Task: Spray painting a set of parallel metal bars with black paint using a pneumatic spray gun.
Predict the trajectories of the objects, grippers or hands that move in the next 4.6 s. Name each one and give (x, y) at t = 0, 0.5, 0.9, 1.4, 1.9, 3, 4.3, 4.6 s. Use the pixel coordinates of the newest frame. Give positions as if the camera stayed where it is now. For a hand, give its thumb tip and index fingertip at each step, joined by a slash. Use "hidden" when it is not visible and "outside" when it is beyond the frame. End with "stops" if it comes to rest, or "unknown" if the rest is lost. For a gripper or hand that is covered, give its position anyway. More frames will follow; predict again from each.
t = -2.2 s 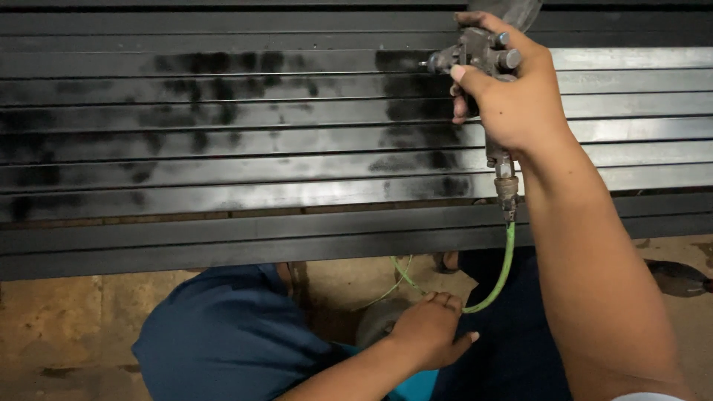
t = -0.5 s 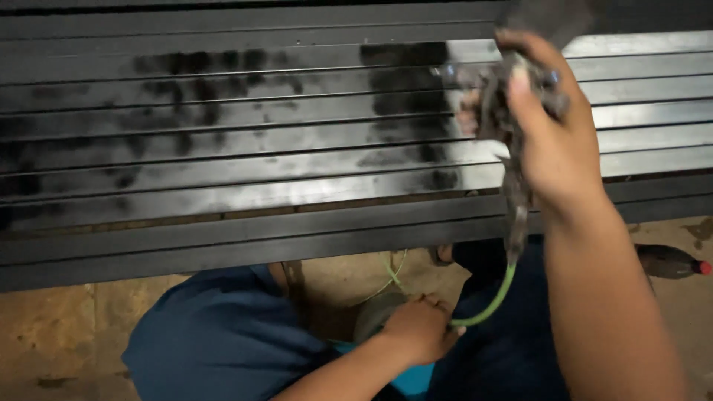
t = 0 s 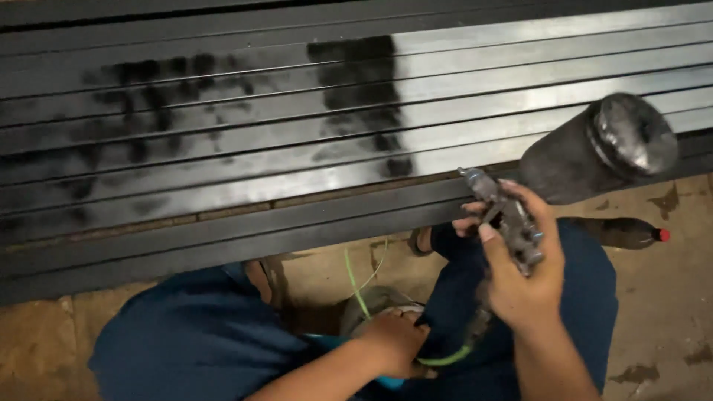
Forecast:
metal spray gun with paint cup: (513, 217) (512, 241) (492, 239) (503, 238) (531, 246) (516, 240) (496, 238) (488, 246)
green air hose: (437, 361) (389, 345) (388, 350) (391, 348) (429, 367) (430, 361) (427, 360) (423, 362)
left hand: (436, 377)/(425, 330) (488, 332)/(479, 330) (475, 325)/(465, 339) (489, 377)/(479, 343) (415, 378)/(402, 370) (420, 370)/(402, 365) (415, 365)/(404, 362) (416, 372)/(403, 360)
right hand: (487, 227)/(502, 188) (489, 269)/(530, 233) (456, 263)/(459, 232) (476, 255)/(463, 268) (503, 256)/(487, 265) (491, 250)/(487, 232) (469, 242)/(472, 277) (462, 250)/(468, 274)

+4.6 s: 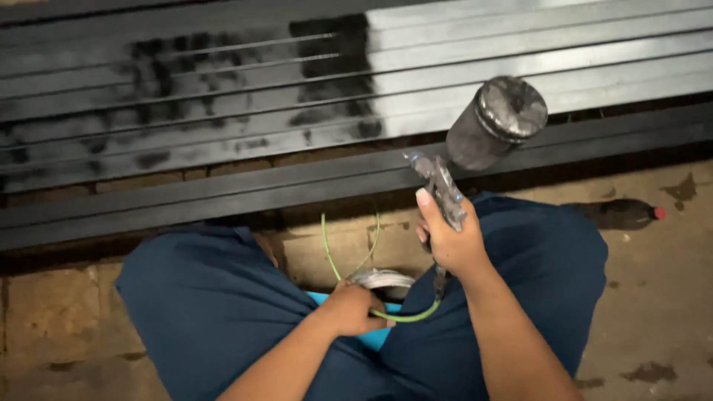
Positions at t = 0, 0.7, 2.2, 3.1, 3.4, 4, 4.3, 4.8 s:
metal spray gun with paint cup: (444, 189) (458, 181) (464, 176) (427, 187) (439, 181) (456, 173) (440, 176) (436, 172)
right hand: (419, 193)/(427, 218) (436, 186)/(439, 204) (444, 182)/(447, 202) (404, 194)/(407, 217) (418, 188)/(417, 212) (433, 182)/(430, 199) (416, 185)/(416, 206) (413, 181)/(416, 205)

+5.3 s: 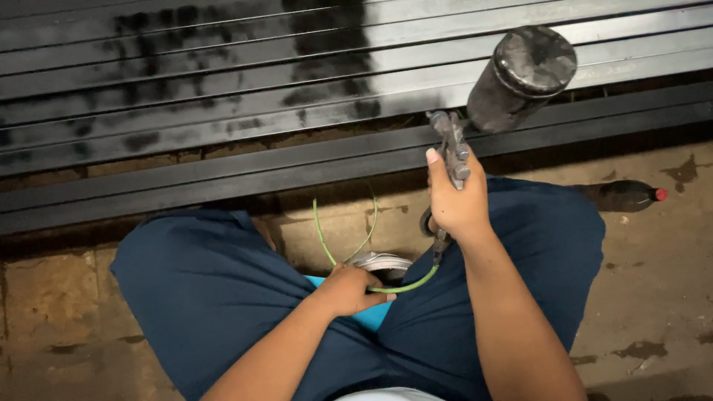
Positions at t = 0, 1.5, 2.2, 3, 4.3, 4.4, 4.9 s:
metal spray gun with paint cup: (455, 145) (438, 144) (462, 137) (447, 142) (441, 143) (442, 142) (454, 140)
right hand: (436, 154)/(432, 173) (416, 152)/(416, 178) (437, 145)/(434, 167) (423, 151)/(423, 176) (417, 149)/(420, 177) (420, 149)/(419, 175) (429, 147)/(427, 169)

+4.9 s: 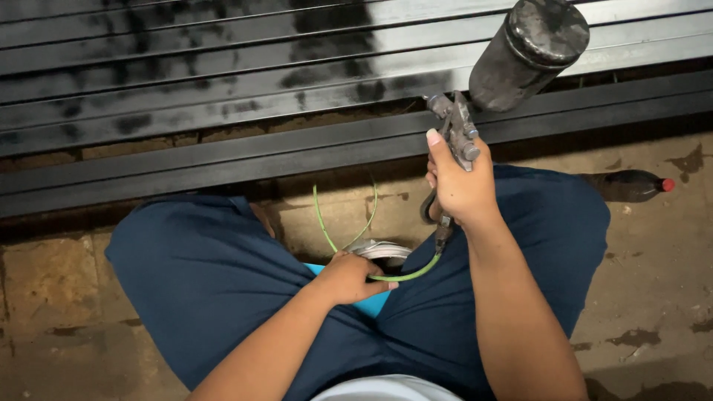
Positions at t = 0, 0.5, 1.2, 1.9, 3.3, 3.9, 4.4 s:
metal spray gun with paint cup: (461, 127) (473, 121) (462, 125) (437, 128) (428, 124) (437, 128) (423, 135)
right hand: (435, 133)/(431, 157) (447, 127)/(445, 151) (436, 131)/(432, 155) (412, 135)/(415, 166) (401, 133)/(404, 161) (413, 134)/(414, 168) (398, 141)/(406, 175)

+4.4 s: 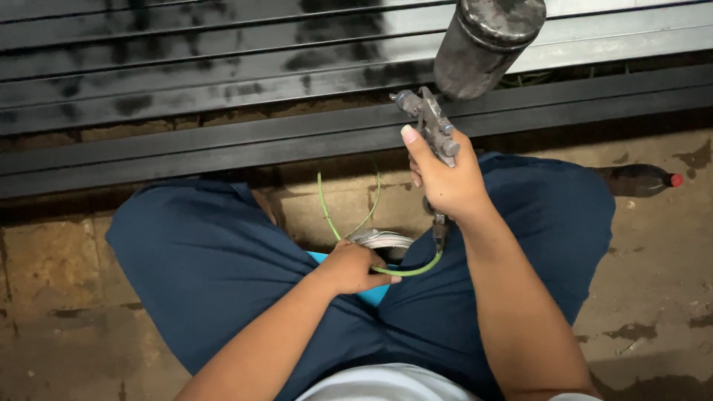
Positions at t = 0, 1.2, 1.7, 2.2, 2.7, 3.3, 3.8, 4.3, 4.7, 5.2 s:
metal spray gun with paint cup: (435, 123) (440, 128) (463, 122) (476, 119) (491, 116) (480, 117) (479, 119) (484, 119) (455, 127) (458, 122)
right hand: (409, 129)/(416, 164) (411, 137)/(414, 167) (423, 141)/(432, 147) (435, 134)/(446, 141) (449, 128)/(459, 136) (437, 133)/(448, 141) (435, 135)/(448, 141) (440, 132)/(450, 142) (410, 146)/(421, 153) (415, 139)/(428, 147)

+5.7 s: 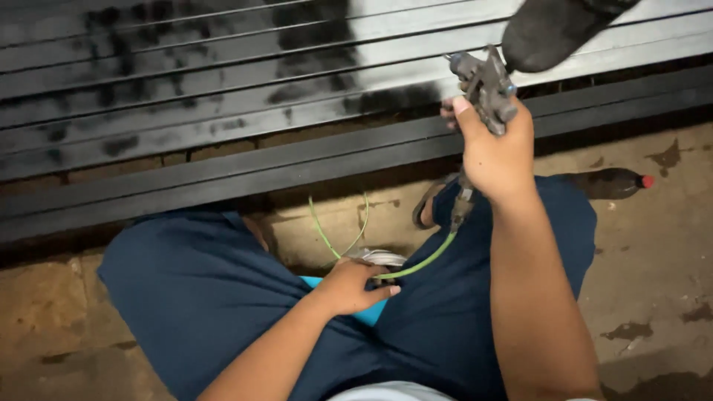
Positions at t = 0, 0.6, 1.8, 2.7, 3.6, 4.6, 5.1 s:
metal spray gun with paint cup: (490, 87) (487, 86) (420, 89) (421, 90) (382, 142) (337, 120) (338, 112)
green air hose: (410, 270) (427, 279) (397, 276) (398, 278) (313, 254) (311, 242) (315, 237)
left hand: (398, 287)/(388, 277) (396, 301)/(392, 278) (389, 285)/(384, 280) (389, 287)/(383, 280) (395, 201)/(380, 178) (365, 179)/(358, 166) (370, 169)/(363, 154)
right hand: (453, 98)/(450, 99) (461, 93)/(457, 121) (405, 101)/(412, 52) (401, 97)/(402, 53) (494, 121)/(432, 145) (456, 117)/(450, 95) (387, 215)/(361, 281)

